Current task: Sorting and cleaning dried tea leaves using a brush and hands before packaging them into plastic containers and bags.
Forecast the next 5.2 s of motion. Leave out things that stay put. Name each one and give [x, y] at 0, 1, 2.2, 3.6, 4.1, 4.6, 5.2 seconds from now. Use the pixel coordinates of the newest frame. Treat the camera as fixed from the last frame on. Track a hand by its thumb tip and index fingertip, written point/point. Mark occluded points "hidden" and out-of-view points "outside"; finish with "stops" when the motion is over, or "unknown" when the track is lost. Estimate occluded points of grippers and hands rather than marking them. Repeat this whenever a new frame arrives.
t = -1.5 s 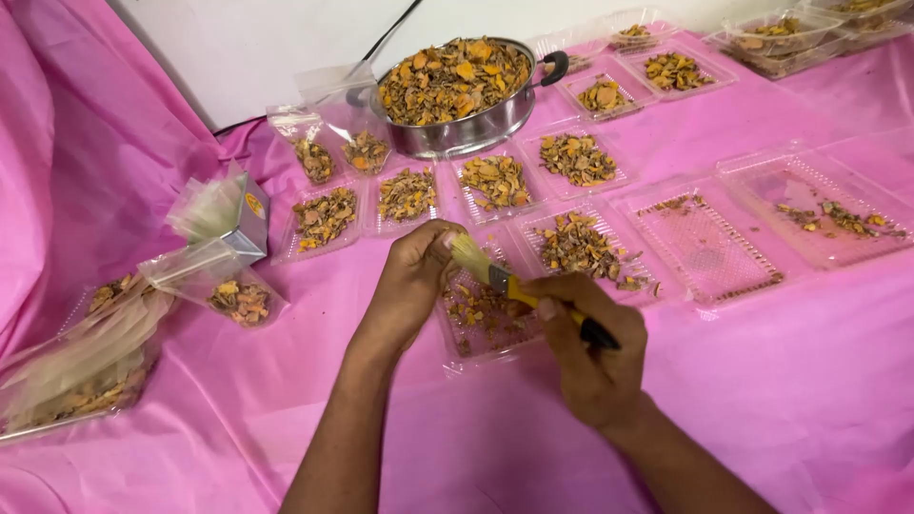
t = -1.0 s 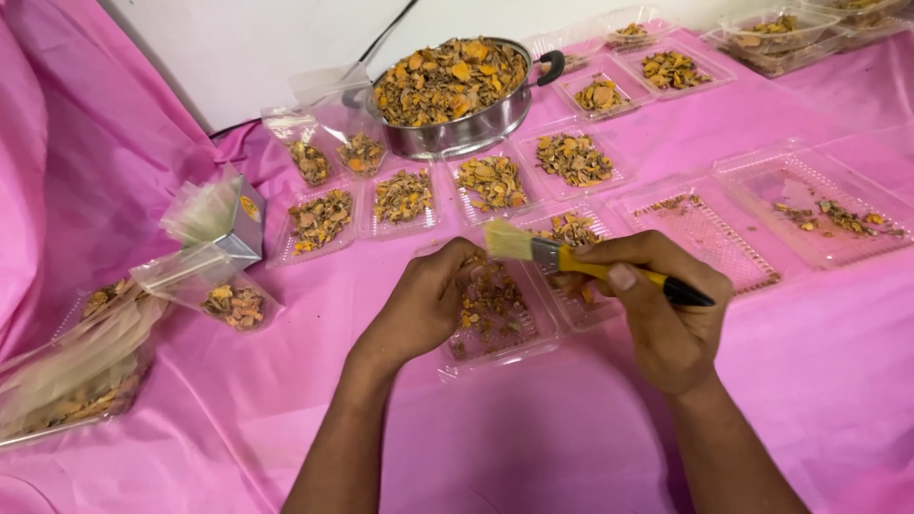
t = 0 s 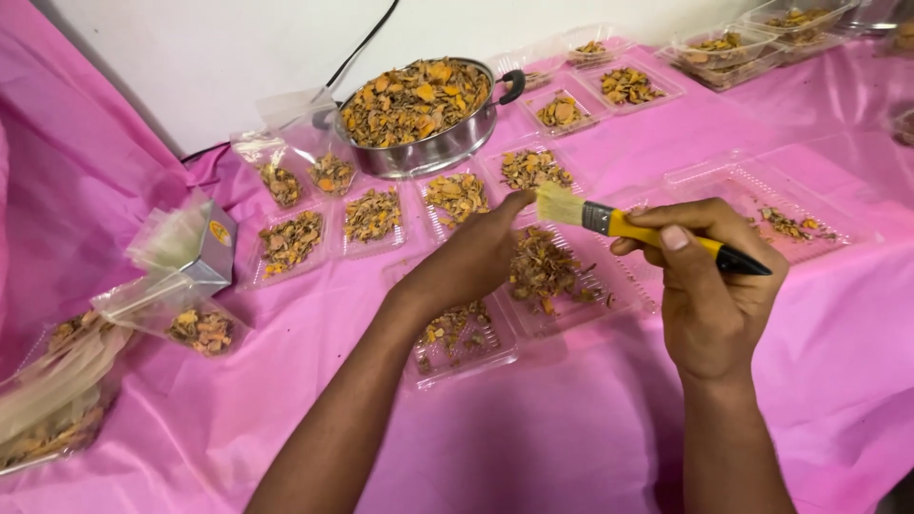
yellow-handled paintbrush: [640, 230] [479, 297] [460, 278] [424, 284] [416, 281] [428, 261] [418, 270]
small heap of dried tea fragments: [456, 326] [446, 316] [443, 318] [433, 319] stops
left hand: [500, 237]/[534, 195] [400, 301]/[413, 297] [402, 284]/[390, 267] [400, 287]/[390, 272] [397, 286]/[388, 269] [392, 286]/[386, 264] [392, 285]/[387, 274]
right hand: [671, 229]/[645, 217] [481, 309]/[467, 302] [472, 290]/[455, 274] [434, 293]/[406, 280] [426, 291]/[400, 284] [437, 263]/[410, 261] [421, 278]/[400, 280]

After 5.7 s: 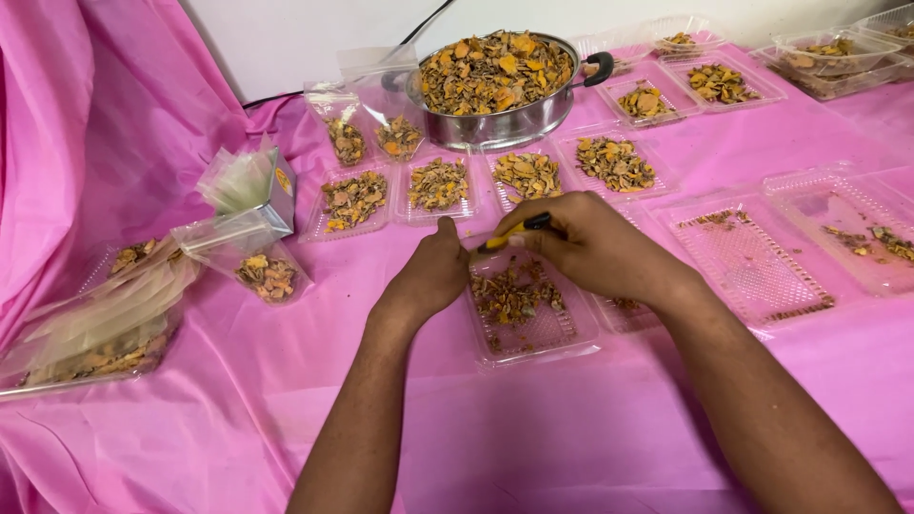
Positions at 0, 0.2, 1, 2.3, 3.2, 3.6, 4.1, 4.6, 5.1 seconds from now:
yellow-handled paintbrush: [506, 238] [500, 241] [501, 243] [498, 242] [510, 231] [534, 233] [533, 232] [527, 253] [534, 273]
small heap of dried tea fragments: [514, 294] [514, 294] [514, 294] [514, 294] [512, 298] [514, 299] [514, 305] [511, 321] [514, 326]
left hand: [463, 259]/[456, 248] [463, 260]/[457, 249] [461, 261]/[453, 244] [462, 260]/[451, 241] [459, 259]/[452, 243] [460, 261]/[454, 245] [453, 252]/[455, 232] [454, 253]/[453, 231] [449, 260]/[445, 223]
right hand: [511, 237]/[490, 239] [504, 246]/[480, 250] [509, 247]/[485, 251] [509, 238]/[484, 245] [510, 226]/[489, 227] [535, 231]/[511, 232] [533, 237]/[517, 238] [525, 253]/[519, 265] [552, 275]/[521, 275]

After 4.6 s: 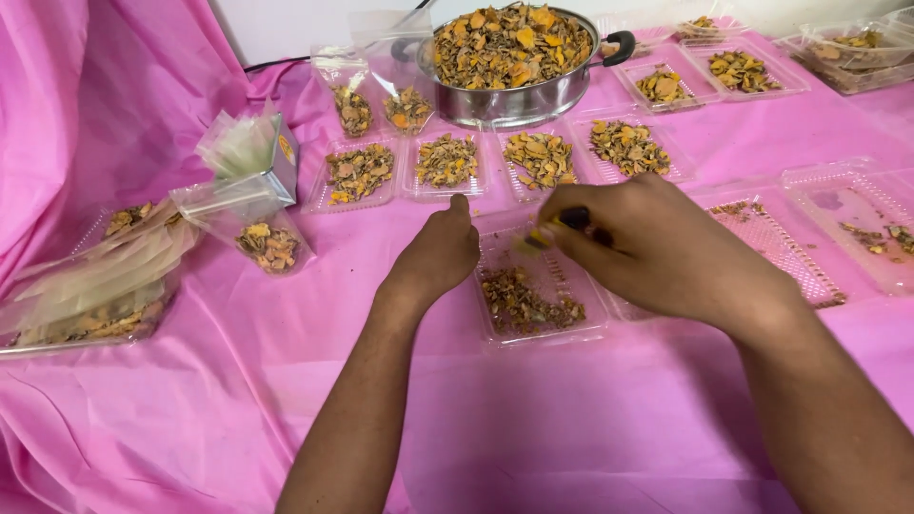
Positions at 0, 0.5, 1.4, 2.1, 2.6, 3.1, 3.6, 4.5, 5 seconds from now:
yellow-handled paintbrush: [547, 233] [554, 254] [519, 233] [553, 264] [626, 256] [636, 259] [656, 246] [649, 260] [649, 261]
small heap of dried tea fragments: [526, 303] [528, 308] [528, 304] [530, 308] [573, 315] stops
left hand: [465, 232]/[464, 210] [459, 239]/[456, 200] [470, 240]/[463, 218] [459, 237]/[463, 217] [501, 319]/[564, 289] [494, 327]/[521, 295] [550, 337]/[529, 311] [516, 326]/[520, 317] [502, 331]/[513, 324]
right hand: [546, 233]/[538, 245] [572, 257]/[539, 256] [531, 238]/[506, 236] [581, 263]/[538, 262] [657, 267]/[618, 242] [657, 266]/[619, 251] [687, 255]/[657, 229] [673, 267]/[649, 242] [673, 268]/[647, 244]

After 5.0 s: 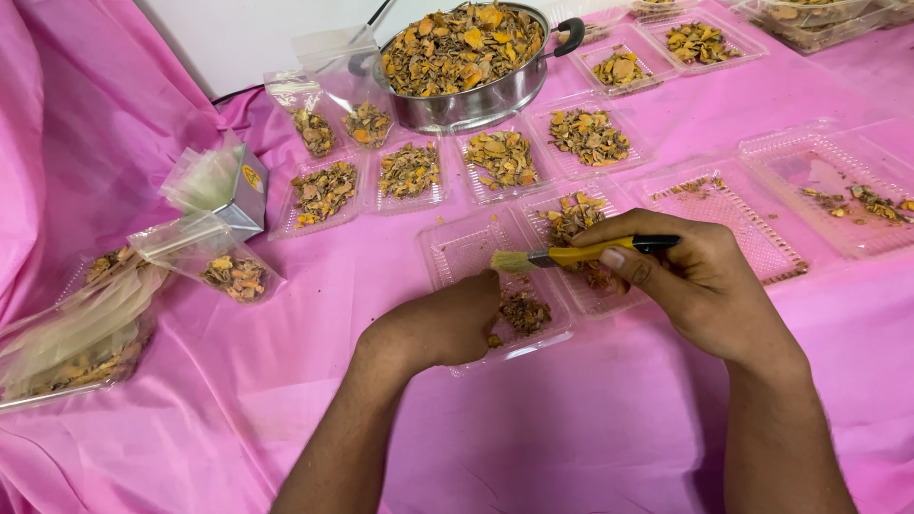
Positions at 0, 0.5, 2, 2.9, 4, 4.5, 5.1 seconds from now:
yellow-handled paintbrush: [583, 253] [585, 258] [611, 277] [624, 272] [672, 252] [751, 210] [559, 288]
small dried tea piece: hidden hidden [481, 292] [465, 271] [500, 228] hidden hidden
left hand: [465, 334]/[471, 327] [470, 327]/[469, 319] [482, 310]/[468, 308] [475, 278]/[469, 291] [513, 236]/[514, 241] [607, 211]/[568, 234] [466, 284]/[474, 255]
right hand: [605, 257]/[580, 236] [610, 263]/[583, 241] [662, 294]/[631, 255] [657, 274]/[632, 252] [719, 243]/[701, 240] [811, 202]/[784, 202] [565, 295]/[557, 284]

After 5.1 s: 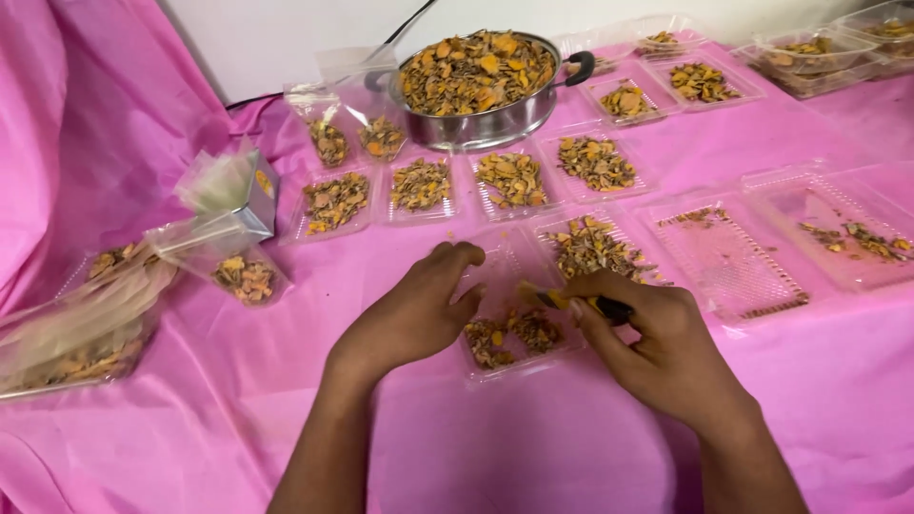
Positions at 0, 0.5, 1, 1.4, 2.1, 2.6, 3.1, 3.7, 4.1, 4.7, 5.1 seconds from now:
yellow-handled paintbrush: [571, 301] [541, 297] [504, 285] [498, 288] [506, 283] [483, 272] [488, 296] [538, 289] [578, 296] [580, 301] [600, 289]
small heap of dried tea fragments: [511, 337] [504, 332] [499, 335] [488, 333] [487, 332] [481, 334] [481, 337] [477, 336] [485, 343] stops
left hand: [477, 294]/[485, 267] [451, 295]/[452, 295] [453, 293]/[457, 299] [453, 295]/[460, 301] [453, 298]/[461, 299] [462, 296]/[479, 304] [465, 284]/[473, 295] [451, 305]/[464, 297] [477, 352]/[477, 337] [443, 341]/[448, 340] [483, 295]/[465, 312]
right hand: [577, 308]/[569, 298] [529, 301]/[535, 317] [505, 289]/[537, 304] [463, 274]/[507, 291] [466, 281]/[517, 291] [453, 268]/[482, 293] [455, 294]/[471, 316] [522, 277]/[529, 288] [582, 270]/[588, 290] [584, 274]/[587, 294] [618, 267]/[602, 275]

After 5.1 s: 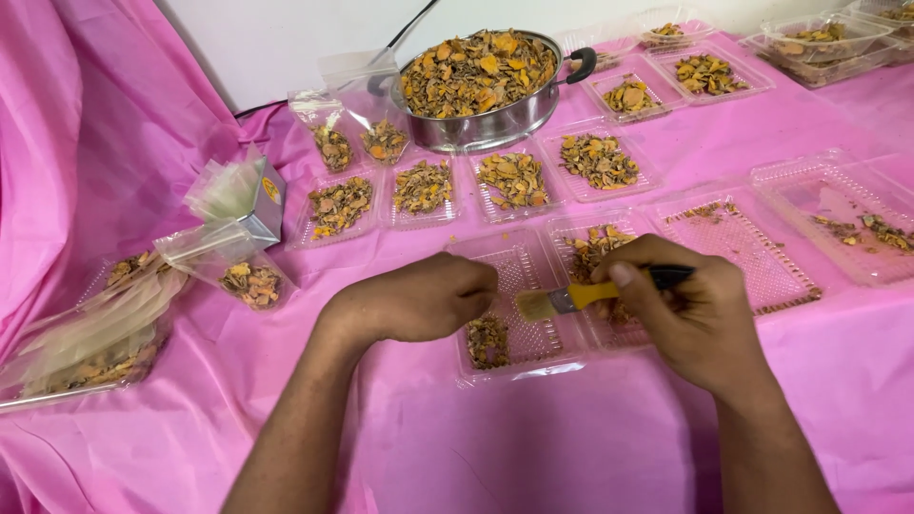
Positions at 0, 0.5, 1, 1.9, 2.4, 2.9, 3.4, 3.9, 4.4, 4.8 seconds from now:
yellow-handled paintbrush: [600, 291] [595, 293] [553, 313] [542, 274] [536, 274] [559, 299] [551, 314] [574, 264] [623, 242] [646, 235]
thin dried tea sliver: hidden [479, 276] [462, 274] [499, 297] [506, 310] [477, 281] [465, 270] [484, 282] hidden hidden
left hand: [483, 298]/[466, 316] [467, 267]/[471, 285] [457, 268]/[465, 286] [482, 291]/[495, 307] [498, 324]/[501, 318] [460, 281]/[469, 288] [453, 274]/[457, 281] [469, 287]/[478, 289] [490, 317]/[499, 316] [479, 351]/[483, 356]
right hand: [617, 268]/[601, 277] [640, 292]/[606, 281] [584, 321]/[560, 306] [531, 317]/[518, 295] [518, 316]/[516, 307] [583, 333]/[582, 286] [589, 349]/[554, 317] [584, 299]/[555, 286] [596, 272]/[597, 264] [628, 256]/[616, 252]

